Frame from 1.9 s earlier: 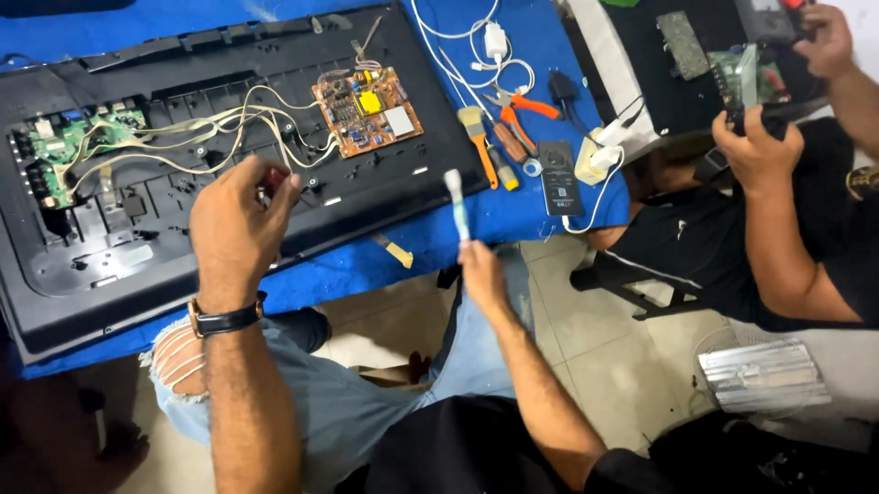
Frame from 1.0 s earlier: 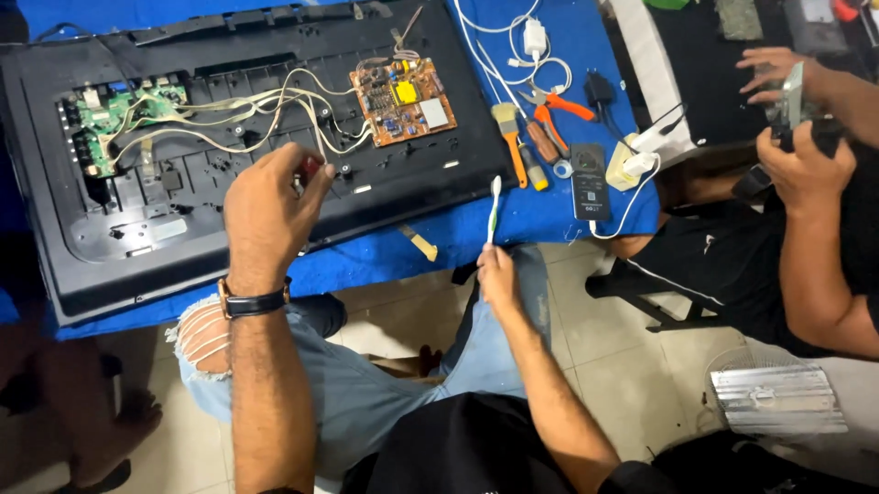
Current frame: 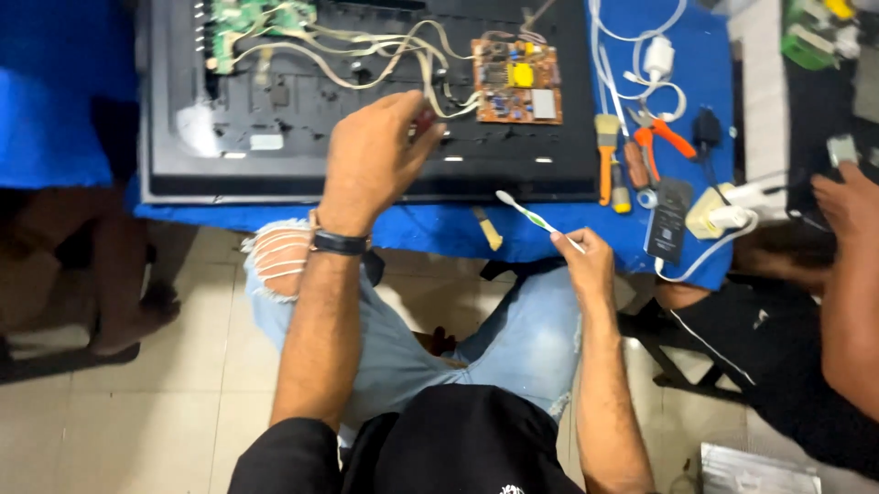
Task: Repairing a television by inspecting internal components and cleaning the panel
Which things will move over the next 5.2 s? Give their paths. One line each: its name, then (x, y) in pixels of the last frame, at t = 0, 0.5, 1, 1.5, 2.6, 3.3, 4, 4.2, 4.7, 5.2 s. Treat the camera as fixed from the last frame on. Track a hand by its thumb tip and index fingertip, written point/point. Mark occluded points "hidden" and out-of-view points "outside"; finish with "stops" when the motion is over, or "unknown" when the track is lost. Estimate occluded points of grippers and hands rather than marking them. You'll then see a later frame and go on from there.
white and green toothbrush: (537, 220) (464, 209) (428, 211) (321, 203) (232, 204) (596, 227) (594, 184) (595, 118) (585, 27) (589, 272)
small red-handled screwdriver: (420, 125) (422, 119) (423, 126) (423, 120) hidden (423, 140) (450, 142) (457, 141) hidden hidden
left hand: (441, 135)/(423, 125) (429, 133)/(410, 119) (428, 128)/(411, 118) (428, 118)/(410, 111) (420, 143)/(407, 134) (434, 143)/(422, 131) (462, 156)/(445, 149) (467, 154)/(454, 145) (466, 143)/(455, 133) (479, 167)/(468, 153)
right hand: (552, 239)/(558, 245) (478, 218)/(492, 221) (437, 218)/(454, 217) (340, 213)/(361, 209) (265, 213)/(298, 215) (613, 244)/(622, 258) (594, 210)/(589, 213) (600, 139)/(596, 151) (589, 48)/(588, 58) (599, 294)/(587, 301)

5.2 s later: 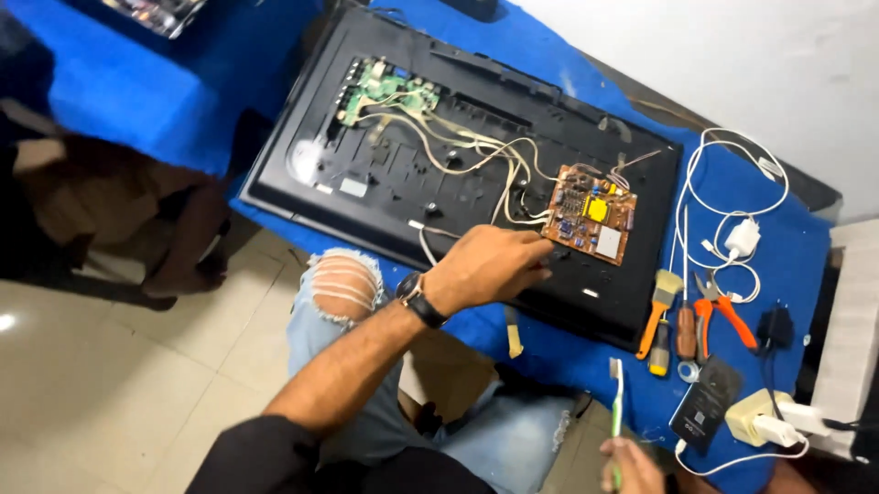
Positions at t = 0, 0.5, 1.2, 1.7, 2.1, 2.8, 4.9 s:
white and green toothbrush: (618, 408) (602, 288) (692, 231) (698, 198) (732, 192) (868, 203) (794, 183)
flat-screen television: (467, 172) (467, 172) (486, 164) (485, 156) (492, 136) (562, 80) (586, 55)
small red-handled screwdriver: hidden hidden (669, 278) (704, 229) hidden hidden hidden
left hand: (542, 273)/(536, 256) (546, 346)/(556, 329) (334, 98)/(302, 88) (322, 40)/(306, 73) (317, 21)/(304, 45) outside outside
right hand: (623, 435)/(608, 438) (582, 315)/(572, 316) (688, 264)/(686, 264) (694, 228)/(692, 232) (721, 219)/(717, 223) (825, 217)/(821, 205) (741, 218)/(715, 219)

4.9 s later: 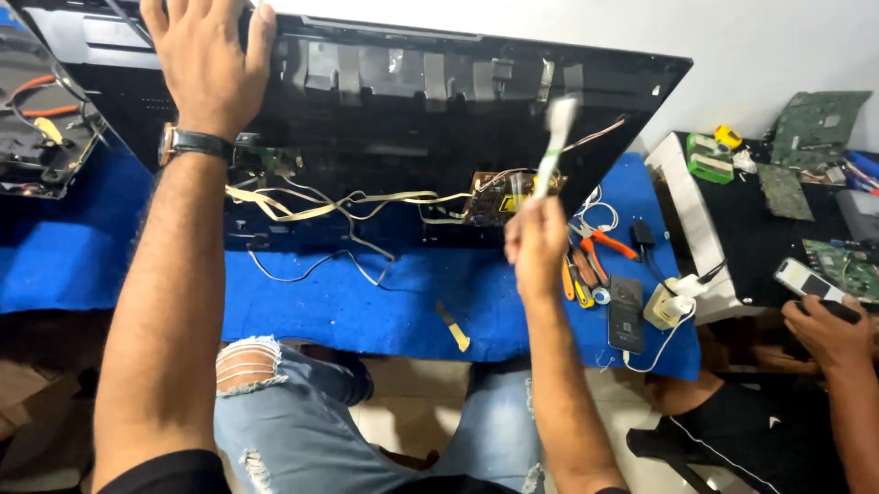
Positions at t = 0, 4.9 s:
white and green toothbrush: (549, 162) (562, 290)
flat-screen television: (364, 137) (409, 211)
left hand: (268, 8)/outside (206, 158)/(205, 169)
right hand: (534, 200)/(522, 207) (542, 288)/(542, 278)

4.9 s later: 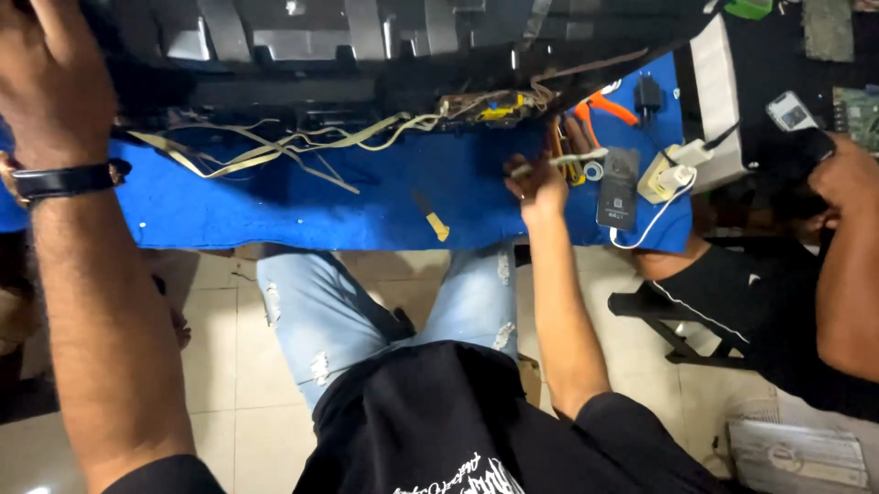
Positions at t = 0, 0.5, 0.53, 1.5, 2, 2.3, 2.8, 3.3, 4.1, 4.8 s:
white and green toothbrush: (560, 161) (410, 225) (412, 224) (613, 236) hidden hidden hidden (612, 272) (499, 197) (499, 188)
flat-screen television: (371, 62) (341, 71) (338, 72) (146, 131) (112, 247) (221, 230) (260, 218) (286, 217) (243, 230) (243, 230)
right hand: (538, 158)/(539, 147) (427, 236)/(432, 225) (431, 234)/(434, 224) (670, 183)/(604, 176) (582, 209)/(549, 205) (535, 232)/(521, 228) (577, 265)/(574, 262) (586, 287)/(588, 281) (510, 226)/(517, 192) (504, 209)/(500, 180)

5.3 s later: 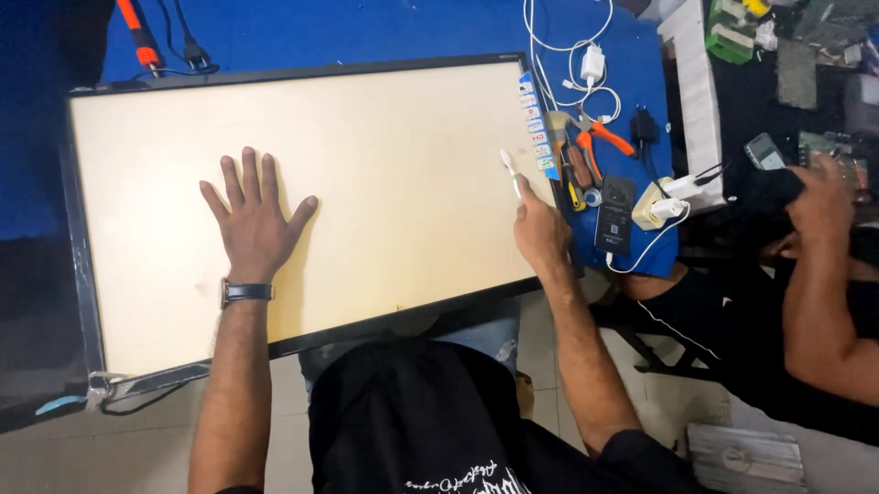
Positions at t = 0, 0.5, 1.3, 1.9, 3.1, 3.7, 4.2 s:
white and green toothbrush: (515, 180) (476, 167) (449, 157) (516, 98) (364, 139) (481, 177) (485, 190)
right hand: (525, 202)/(519, 174) (489, 191)/(483, 161) (471, 184)/(460, 149) (514, 128)/(509, 99) (390, 166)/(375, 137) (493, 204)/(488, 174) (496, 212)/(490, 184)

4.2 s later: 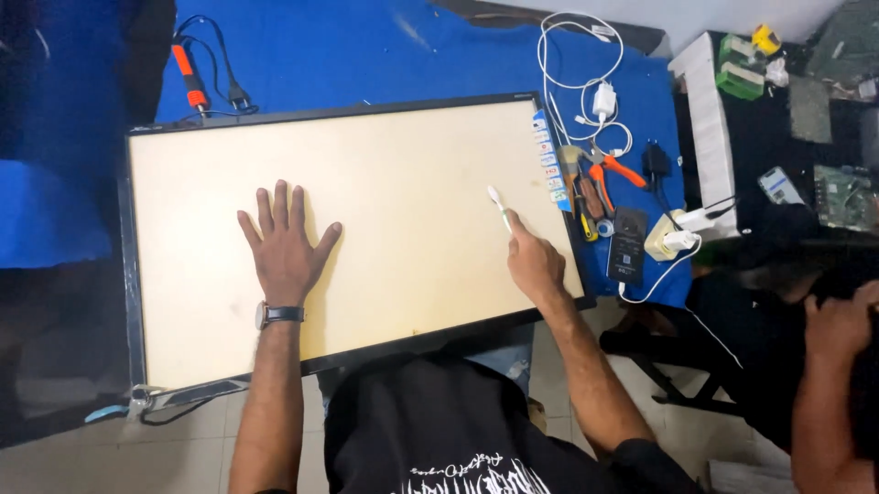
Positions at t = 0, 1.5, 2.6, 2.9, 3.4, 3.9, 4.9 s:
white and green toothbrush: (503, 213) (557, 255) (526, 251) (418, 227) (165, 303) (184, 307) (318, 186)
left hand: (340, 220)/(299, 189) (450, 229)/(450, 194) (507, 252)/(510, 245) (421, 232)/(429, 242) (180, 320)/(160, 300) (188, 328)/(169, 317) (304, 217)/(305, 196)
right hand: (514, 235)/(508, 207) (553, 273)/(552, 259) (528, 273)/(529, 254) (454, 302)/(455, 268) (443, 311)/(437, 298) (443, 310)/(436, 299) (439, 303)/(431, 296)

